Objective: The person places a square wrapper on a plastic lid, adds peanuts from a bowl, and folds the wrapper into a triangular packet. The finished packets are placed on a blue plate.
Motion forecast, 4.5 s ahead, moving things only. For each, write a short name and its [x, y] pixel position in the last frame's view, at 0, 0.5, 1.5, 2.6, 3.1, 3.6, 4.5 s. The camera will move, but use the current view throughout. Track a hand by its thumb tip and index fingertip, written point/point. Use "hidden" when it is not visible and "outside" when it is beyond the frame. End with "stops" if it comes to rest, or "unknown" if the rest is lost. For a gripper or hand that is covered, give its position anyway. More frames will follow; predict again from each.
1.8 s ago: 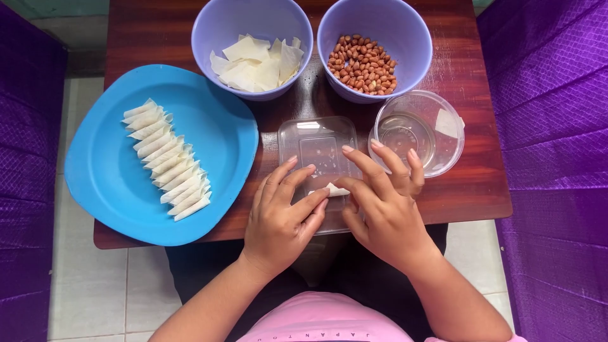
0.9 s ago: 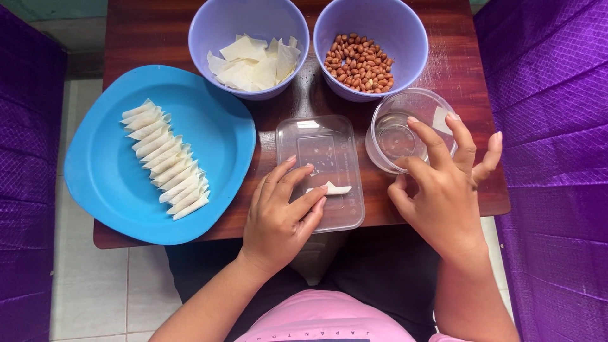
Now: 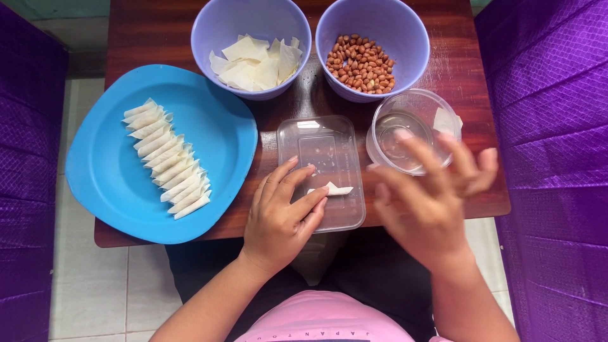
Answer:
small white rolled wrapper packet: [332, 190] [325, 192] [326, 192] [327, 193] [326, 195] [325, 207] [321, 221]
left hand: [321, 197]/[326, 191] [321, 199]/[327, 192] [319, 196]/[321, 192] [320, 197]/[323, 191] [323, 201]/[324, 191] [326, 215]/[325, 207] [331, 223]/[331, 221]
right hand: [385, 181]/[371, 173] [343, 202]/[333, 187] [331, 192]/[332, 188] [331, 193]/[332, 192] [335, 197]/[338, 196] [336, 211]/[339, 196] [339, 226]/[337, 219]

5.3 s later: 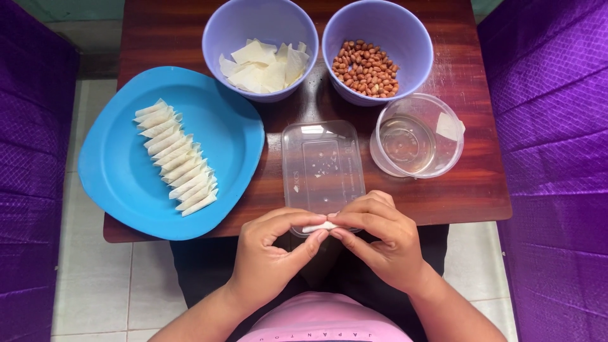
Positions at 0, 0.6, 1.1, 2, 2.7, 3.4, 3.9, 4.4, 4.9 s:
small white rolled wrapper packet: [320, 227] [222, 237] [143, 140] [165, 116] [150, 113] stops
white square wrapper: hidden hidden hidden hidden hidden hidden [252, 30] [265, 65] [274, 62]
left hand: [326, 233]/[326, 223] [219, 244]/[216, 228] [110, 146]/[120, 138] [133, 119]/[138, 113] [127, 123]/[130, 112] [233, 53]/[243, 61] [244, 28]/[239, 24] [244, 49]/[253, 63] [254, 60]/[264, 59]
right hand: [333, 231]/[332, 223] [223, 239]/[211, 232] [123, 138]/[133, 140] [162, 111]/[161, 113] [151, 109]/[144, 106] [276, 64]/[271, 63] [256, 27]/[252, 31] [277, 60]/[261, 63] [269, 48]/[267, 54]

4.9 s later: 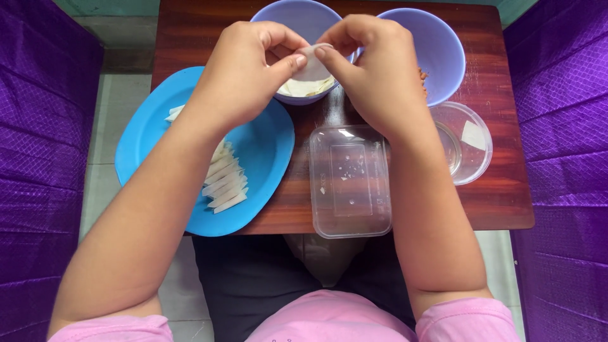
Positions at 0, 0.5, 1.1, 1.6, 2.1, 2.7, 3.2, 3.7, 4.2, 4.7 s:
white square wrapper: [313, 63] [351, 213] [358, 215] [357, 214] [345, 193] [347, 189] [345, 195] [345, 195] [345, 195] hidden
left hand: [303, 60]/[312, 60] [350, 220]/[360, 188] [347, 224]/[360, 213] [350, 215]/[355, 204] [337, 214]/[336, 184] [353, 214]/[356, 203] [382, 74]/[379, 88] [390, 62]/[393, 73] [385, 66]/[390, 74] [420, 140]/[407, 145]
right hand: [320, 50]/[317, 55] [369, 205]/[360, 187] [393, 231]/[385, 222] [377, 212]/[379, 192] [361, 202]/[362, 190] [365, 211]/[367, 203] [440, 79]/[441, 75] [419, 68]/[428, 77] [414, 80]/[420, 79] [430, 140]/[439, 128]

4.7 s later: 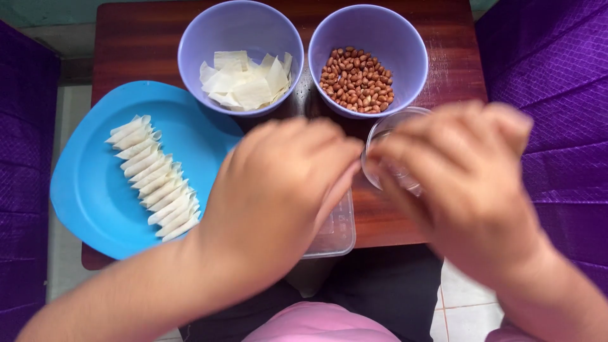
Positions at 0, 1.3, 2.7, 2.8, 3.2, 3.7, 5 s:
left hand: [357, 167]/[343, 173] [303, 226]/[298, 224] [304, 228]/[301, 225] [302, 225]/[301, 222] [304, 228]/[302, 228] stops
right hand: [369, 166]/[380, 151] [313, 224]/[309, 217] [311, 224]/[309, 219] [311, 226]/[309, 220] [315, 225]/[309, 220] [316, 232]/[311, 225] [316, 225]/[314, 221]

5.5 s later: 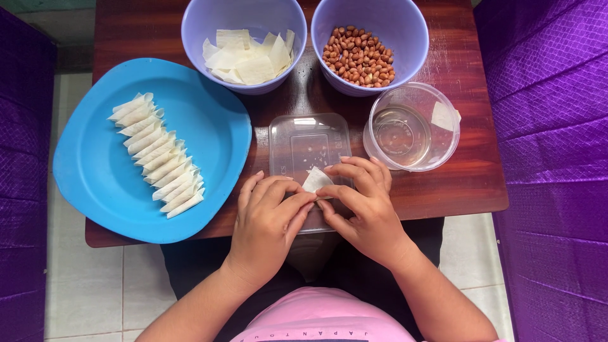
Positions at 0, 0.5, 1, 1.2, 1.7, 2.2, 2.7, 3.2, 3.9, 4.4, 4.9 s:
left hand: [308, 203]/[311, 199] [309, 203]/[310, 196] [311, 209]/[313, 195] [312, 208]/[313, 196] [314, 208]/[310, 202] [313, 206]/[310, 202] [315, 202]/[313, 192] [313, 200]/[313, 193] [312, 198]/[313, 185] [313, 195]/[310, 189] [313, 198]/[315, 181]

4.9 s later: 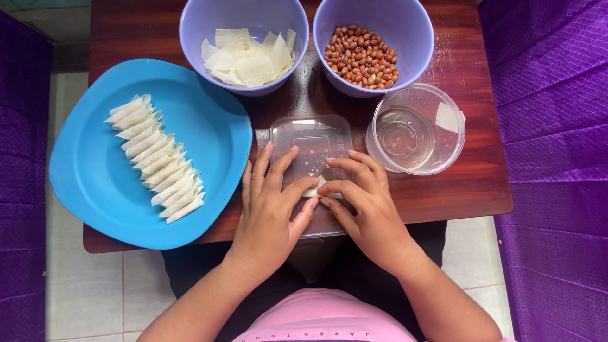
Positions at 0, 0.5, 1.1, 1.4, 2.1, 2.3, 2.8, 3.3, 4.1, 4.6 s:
left hand: [314, 201]/[316, 184] [315, 203]/[317, 185] [313, 200]/[314, 180] [313, 199]/[315, 190] [314, 199]/[320, 190] [315, 199]/[319, 190] [314, 199]/[318, 190] [314, 201]/[320, 192] stops
right hand: [324, 200]/[322, 192] [325, 200]/[321, 192] [324, 199]/[322, 185] [323, 198]/[323, 188] [368, 195]/[375, 179] [390, 176]/[400, 167] [390, 167]/[398, 171] [384, 171]/[395, 171] [335, 199]/[318, 187] [374, 177]/[373, 153]

